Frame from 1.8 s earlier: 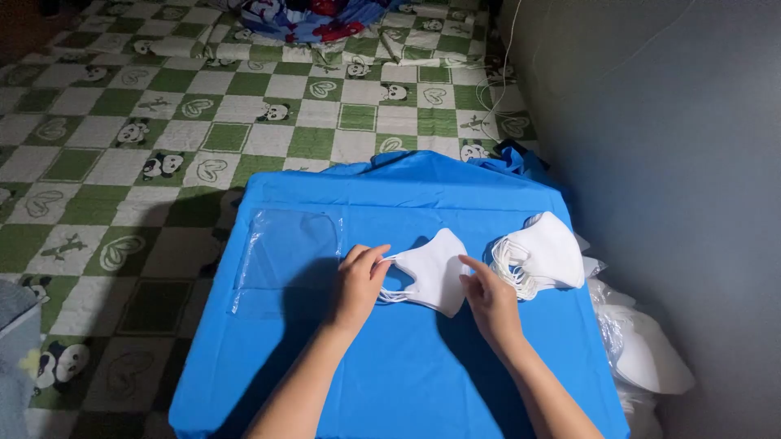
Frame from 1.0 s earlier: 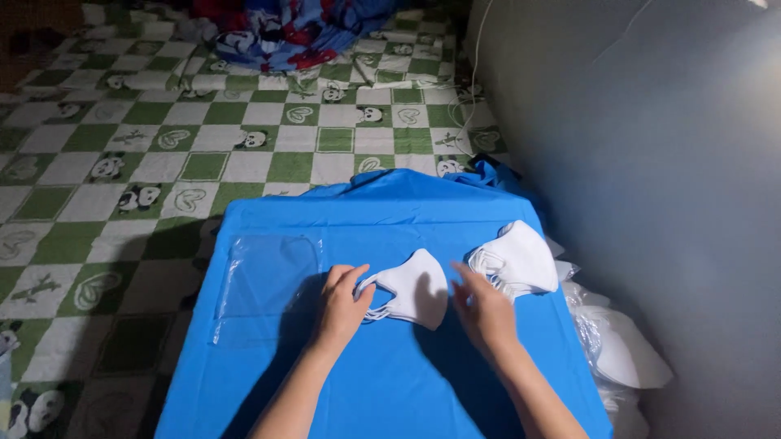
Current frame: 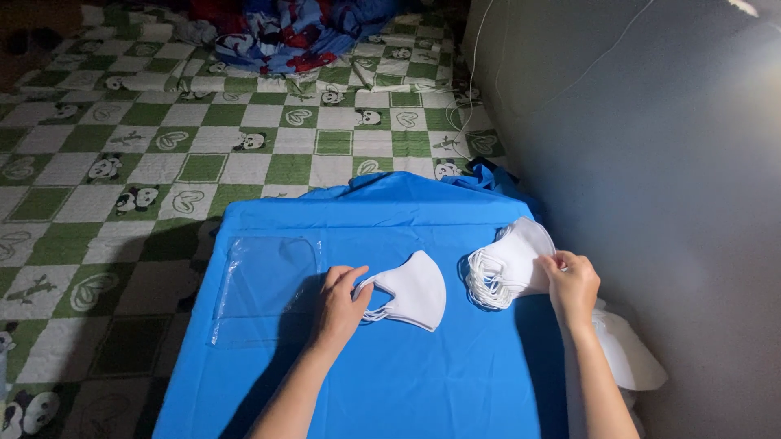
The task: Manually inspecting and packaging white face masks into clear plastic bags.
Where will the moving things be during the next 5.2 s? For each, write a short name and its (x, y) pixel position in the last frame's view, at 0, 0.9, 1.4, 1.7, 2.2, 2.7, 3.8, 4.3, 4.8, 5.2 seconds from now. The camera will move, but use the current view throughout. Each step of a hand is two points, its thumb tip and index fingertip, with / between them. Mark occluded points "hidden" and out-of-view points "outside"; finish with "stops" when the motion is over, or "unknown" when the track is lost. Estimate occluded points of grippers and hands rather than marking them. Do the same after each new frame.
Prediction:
white face mask: (522, 255) (429, 281) (421, 284) (416, 286) (411, 288) (414, 288) (414, 288) hidden hidden hidden
white face mask: hidden (522, 256) (522, 256) (522, 256) (522, 256) (522, 256) (531, 260) (425, 286) (416, 283) (413, 288)
left hand: (370, 287)/(367, 270) (401, 308)/(392, 266) (373, 284)/(376, 266) (371, 284)/(374, 270) (362, 290)/(367, 276) (371, 288)/(365, 268) (369, 286)/(364, 268) (400, 312)/(378, 250) (368, 282)/(369, 263) (370, 290)/(368, 272)
right hand: (542, 255)/(552, 259) (458, 289)/(457, 265) (444, 292)/(447, 259) (443, 293)/(443, 262) (436, 295)/(432, 279) (499, 271)/(499, 247) (553, 259)/(562, 258) (463, 293)/(453, 289) (441, 287)/(441, 261) (440, 290)/(431, 273)

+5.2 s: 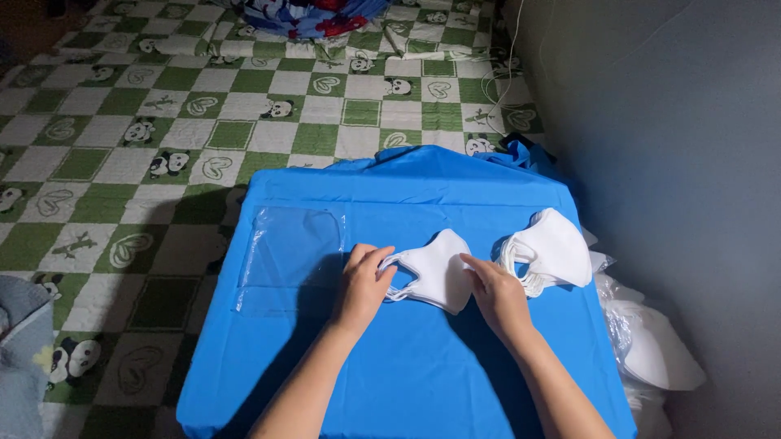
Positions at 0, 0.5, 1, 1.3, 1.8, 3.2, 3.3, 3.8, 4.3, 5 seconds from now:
white face mask: (559, 248) (559, 248) (554, 245) (553, 247) (554, 245) (437, 268) stops
right hand: (467, 273)/(459, 255) (486, 268)/(482, 246) (560, 258)/(589, 252) (562, 259)/(593, 248) (577, 254)/(591, 252) (464, 281)/(462, 253) (466, 280)/(465, 251) (465, 281)/(464, 253) (564, 250)/(599, 238) (593, 250)/(594, 247)

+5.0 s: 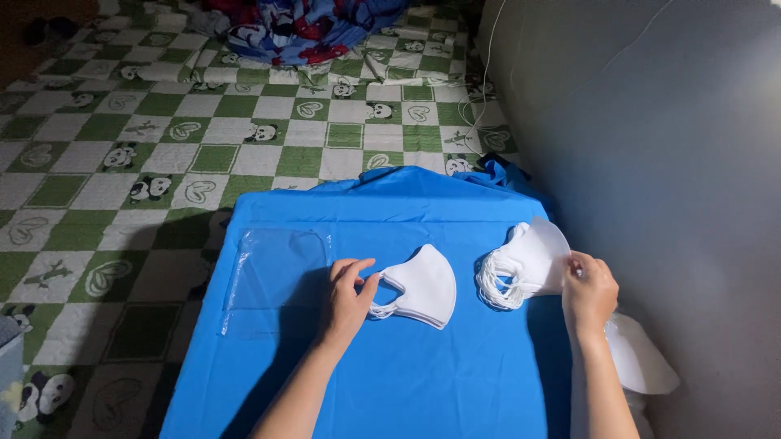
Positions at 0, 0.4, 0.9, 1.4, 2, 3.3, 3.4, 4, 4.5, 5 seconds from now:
white face mask: (541, 257) (486, 253) (430, 271) (425, 277) (422, 282) (423, 284) (423, 284) (423, 284) hidden hidden
white face mask: hidden (533, 254) (533, 254) (533, 254) (533, 254) (529, 257) (528, 257) (531, 248) (440, 263) (424, 275)
left hand: (378, 277)/(375, 263) (401, 287)/(383, 242) (380, 279)/(380, 257) (381, 280)/(383, 262) (385, 290)/(379, 266) (379, 278)/(372, 260) (378, 279)/(372, 261) (381, 276)/(376, 258) (399, 300)/(393, 255) (379, 275)/(380, 258)
right hand: (569, 260)/(570, 257) (517, 273)/(513, 261) (458, 281)/(464, 248) (452, 284)/(451, 260) (449, 291)/(445, 271) (552, 263)/(562, 255) (553, 262)/(563, 254) (555, 259)/(564, 256) (477, 280)/(480, 245) (451, 284)/(452, 257)

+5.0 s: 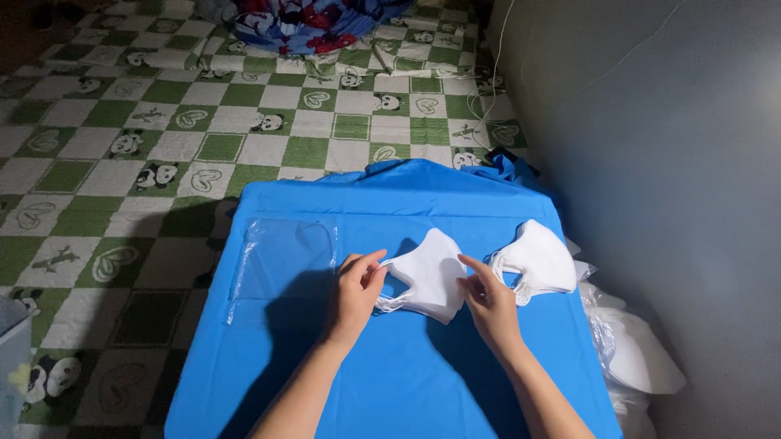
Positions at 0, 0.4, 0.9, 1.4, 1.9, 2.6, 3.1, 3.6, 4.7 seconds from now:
white face mask: (542, 257) (542, 257) (542, 257) (538, 258) (543, 257) (528, 247) (438, 271) (429, 277) (431, 277)
right hand: (458, 283)/(460, 256) (456, 291)/(453, 266) (457, 294)/(452, 270) (560, 261)/(582, 253) (564, 264)/(574, 257) (555, 268)/(557, 259) (467, 280)/(473, 257) (459, 289)/(457, 263) (535, 266)/(546, 249)

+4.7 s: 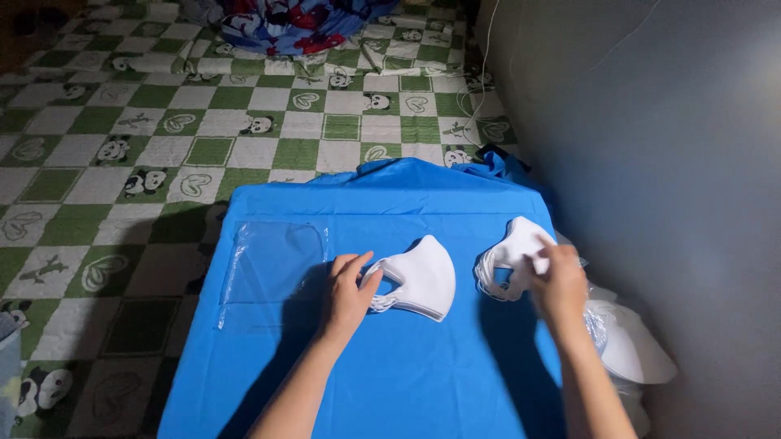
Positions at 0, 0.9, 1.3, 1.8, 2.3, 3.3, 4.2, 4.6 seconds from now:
white face mask: (524, 249) (534, 248) (539, 249) (443, 273) (422, 274) stops
white face mask: hidden hidden hidden (535, 253) (535, 253) (535, 253) (530, 253) (482, 255)
left hand: (380, 273)/(373, 253) (378, 273)/(375, 256) (379, 273)/(374, 254) (402, 295)/(394, 250) (376, 272)/(377, 253) (382, 276)/(370, 255) (382, 272)/(367, 249) (405, 291)/(386, 240)
right hand: (526, 260)/(536, 243) (561, 253)/(565, 248) (564, 254)/(568, 250) (476, 274)/(479, 270) (449, 282)/(450, 255) (463, 283)/(463, 256) (549, 259)/(561, 255) (510, 277)/(505, 260)

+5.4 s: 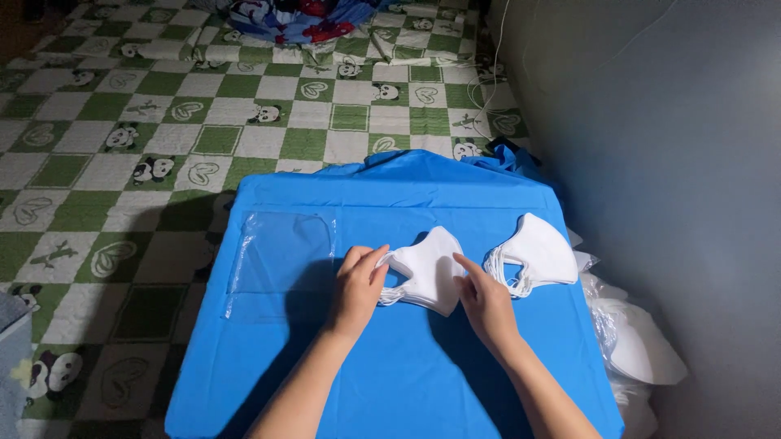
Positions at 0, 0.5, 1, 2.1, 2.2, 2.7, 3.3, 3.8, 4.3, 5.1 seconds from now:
white face mask: (544, 249) (544, 249) (543, 248) (546, 248) (546, 246) (460, 244) (433, 267) stops
left hand: (387, 267)/(388, 247) (389, 274)/(384, 247) (393, 268)/(383, 243) (391, 268)/(382, 243) (392, 266)/(383, 241) (426, 299)/(403, 235) (387, 264)/(390, 247) (386, 273)/(386, 254) (393, 267)/(379, 245) (389, 267)/(377, 247)
right hand: (457, 281)/(454, 252) (455, 283)/(451, 263) (558, 258)/(587, 239) (568, 257)/(578, 252) (569, 251)/(576, 251) (504, 275)/(501, 251) (459, 283)/(457, 255) (454, 291)/(452, 265) (524, 263)/(533, 238) (549, 262)/(575, 239)

